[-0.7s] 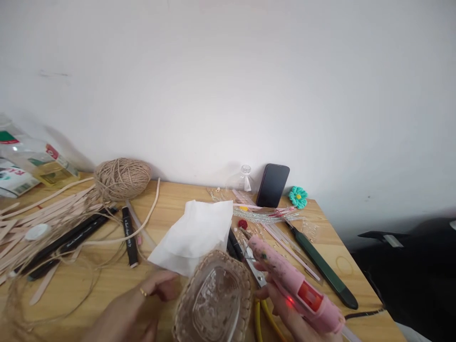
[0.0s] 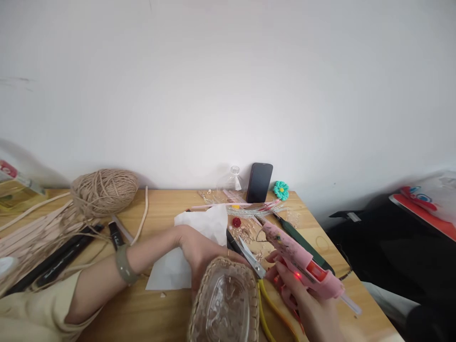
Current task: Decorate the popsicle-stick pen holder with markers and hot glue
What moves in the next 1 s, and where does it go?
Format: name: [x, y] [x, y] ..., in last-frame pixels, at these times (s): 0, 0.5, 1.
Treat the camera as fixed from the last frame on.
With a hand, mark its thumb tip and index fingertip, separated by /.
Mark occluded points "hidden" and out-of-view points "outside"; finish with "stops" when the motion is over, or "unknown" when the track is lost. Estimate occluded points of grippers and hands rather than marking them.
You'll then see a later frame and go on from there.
popsicle-stick pen holder: [225, 306] [201, 249] [172, 274]
pink hot glue gun: [301, 260] [307, 250] [268, 220]
left hand: [191, 315]/[256, 272] [186, 282]/[214, 225] [156, 255]/[171, 253]
right hand: [275, 258]/[271, 261] [275, 243]/[275, 248] [248, 223]/[251, 226]

